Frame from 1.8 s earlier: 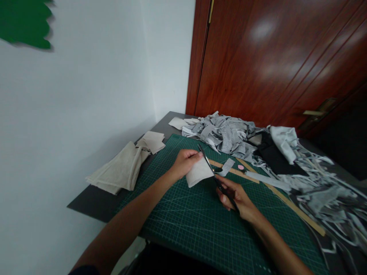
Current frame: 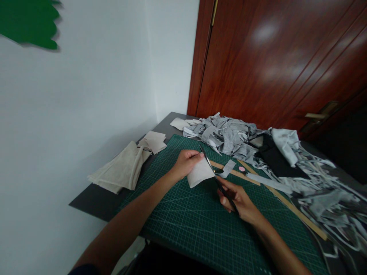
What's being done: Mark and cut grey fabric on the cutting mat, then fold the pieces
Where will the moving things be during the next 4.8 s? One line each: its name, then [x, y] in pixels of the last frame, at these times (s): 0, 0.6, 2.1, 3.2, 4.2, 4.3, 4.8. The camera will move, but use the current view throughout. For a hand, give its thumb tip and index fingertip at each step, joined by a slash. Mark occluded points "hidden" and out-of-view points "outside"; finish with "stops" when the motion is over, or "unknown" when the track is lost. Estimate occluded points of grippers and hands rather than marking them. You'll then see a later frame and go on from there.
black tailor's scissors: [220, 183] [222, 179] [274, 180] stops
cream fabric square: [201, 173] [202, 171] [215, 187] [331, 195] [325, 193] stops
small grey fabric rectangle: [228, 168] [228, 168] [228, 168] [228, 168] [295, 171] [293, 170] [293, 175]
left hand: [206, 154]/[202, 163] [205, 153]/[201, 162] [214, 173]/[215, 177] [215, 191]/[221, 176] [218, 185]/[217, 177] [218, 185]/[216, 178] [208, 163]/[203, 172]
right hand: [219, 199]/[210, 176] [222, 191]/[215, 174] [223, 181]/[220, 172] [283, 169]/[302, 169] [291, 172]/[319, 175] [279, 169]/[307, 170] [209, 189]/[208, 180]

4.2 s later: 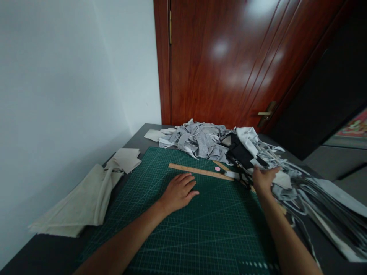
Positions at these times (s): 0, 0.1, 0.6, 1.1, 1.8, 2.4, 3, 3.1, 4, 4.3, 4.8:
wide heather grey fabric strip: hidden hidden hidden hidden [204, 144] [205, 144] [205, 140] [199, 146] [196, 172] [197, 185] [197, 186]
left hand: [198, 193]/[197, 184] [198, 193]/[196, 186] [186, 173]/[183, 183] [187, 177]/[187, 183] [188, 175]/[183, 184] [189, 176]/[185, 184] [191, 177]/[180, 158] [190, 177]/[181, 157] [168, 166]/[164, 170] [162, 183]/[170, 178] [168, 181]/[169, 173]
right hand: [255, 164]/[274, 162] [247, 164]/[266, 160] [190, 200]/[187, 190] [180, 179]/[178, 176] [217, 157]/[213, 151] [216, 154]/[216, 151] [227, 130]/[224, 132] [220, 135]/[213, 140] [212, 180]/[207, 167] [211, 190]/[211, 183] [210, 193]/[208, 184]

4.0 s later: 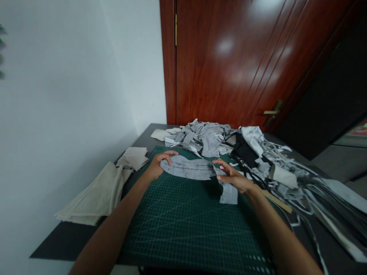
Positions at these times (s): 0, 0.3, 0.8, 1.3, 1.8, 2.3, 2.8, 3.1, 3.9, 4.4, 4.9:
narrow pale grey fabric strip: [238, 173] [238, 173] [238, 173] [238, 173] [238, 173] [238, 173] [238, 173] [239, 173] [244, 175] [283, 157] hidden
wide heather grey fabric strip: [201, 170] [203, 182] [203, 183] [203, 187] [203, 193] [201, 184] [213, 190] [214, 194] stops
left hand: [174, 163]/[171, 167] [168, 179]/[176, 175] [174, 177]/[175, 170] [172, 188]/[175, 179] [176, 184]/[176, 177] [167, 178]/[166, 171] [187, 181]/[187, 160] [206, 213]/[211, 190] unknown
right hand: [217, 177]/[212, 164] [215, 186]/[215, 180] [214, 189]/[213, 181] [229, 195]/[218, 186] [233, 205]/[221, 191] [229, 185]/[230, 187] [235, 171]/[238, 175] [242, 178]/[244, 174] [241, 176]/[237, 169] [294, 156]/[294, 156] [269, 158]/[292, 151]

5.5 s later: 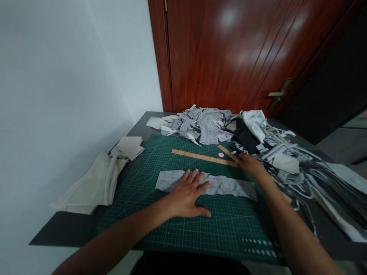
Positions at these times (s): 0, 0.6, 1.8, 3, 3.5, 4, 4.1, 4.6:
black tailor's scissors: [254, 162] [254, 162] [254, 162] [254, 162] [251, 159] [252, 157] [250, 157] [247, 151]
long wide wooden ruler: [244, 163] [225, 169] [201, 189] [284, 172] [241, 177] stops
wide heather grey fabric strip: [208, 184] [208, 184] [208, 184] [208, 184] [193, 188] [190, 189] [186, 189] hidden
left hand: [210, 215]/[211, 182] [201, 176]/[195, 164] [176, 173]/[177, 169] [191, 177]/[190, 164] [187, 180]/[188, 168] [190, 176]/[185, 180] [189, 175]/[185, 178] [181, 164]/[184, 165]
right hand: [237, 159]/[239, 160] [215, 164]/[210, 155] [197, 190]/[194, 188] [262, 168]/[254, 161] [252, 169]/[257, 160] [249, 148]/[248, 153] [249, 147]/[247, 152] [256, 141]/[237, 146]

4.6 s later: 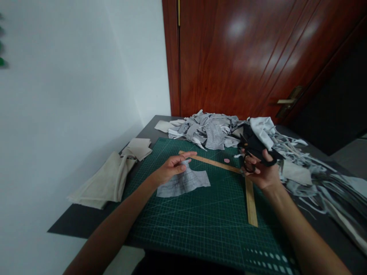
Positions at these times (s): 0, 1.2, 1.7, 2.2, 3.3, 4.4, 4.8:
black tailor's scissors: [250, 155] [203, 181] [192, 187] [197, 185] [200, 184] [195, 187] [193, 188]
wide heather grey fabric strip: [183, 181] [167, 166] [165, 165] [177, 168] [179, 172] [175, 171] [174, 172]
left hand: [187, 167]/[190, 168] [172, 149]/[173, 147] [172, 149]/[170, 147] [178, 155]/[177, 153] [186, 168]/[184, 169] stops
right hand: [263, 148]/[244, 152] [245, 184]/[208, 184] [234, 192]/[200, 189] [234, 194]/[202, 188] [226, 199]/[202, 184] [219, 204]/[198, 189] [212, 207]/[194, 190]

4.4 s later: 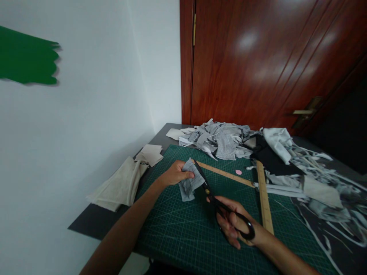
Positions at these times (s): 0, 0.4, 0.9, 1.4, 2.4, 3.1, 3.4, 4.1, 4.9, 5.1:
black tailor's scissors: [212, 198] [210, 198] [211, 199] [210, 198] [224, 186] [225, 183] [225, 183] [225, 183] [228, 183] [234, 179]
wide heather grey fabric strip: [192, 180] [190, 180] [190, 181] [190, 183] [199, 195] [206, 205] [205, 204] [217, 199] [193, 204] [193, 211]
heather grey fabric piece: hidden hidden hidden hidden hidden [222, 203] [222, 201] [264, 184] [300, 170] [300, 170]
left hand: [195, 177]/[194, 176] [194, 177]/[193, 177] [194, 179]/[192, 179] [196, 181]/[192, 182] [205, 173]/[199, 173] [214, 188]/[213, 188] [213, 187]/[213, 187] [216, 197]/[215, 173] [206, 186]/[211, 189] [212, 200]/[215, 179]
right hand: [232, 218]/[210, 200] [225, 220]/[205, 200] [225, 218]/[206, 200] [223, 218]/[206, 200] [236, 201]/[223, 187] [222, 191]/[220, 198] [225, 186]/[221, 193] unknown

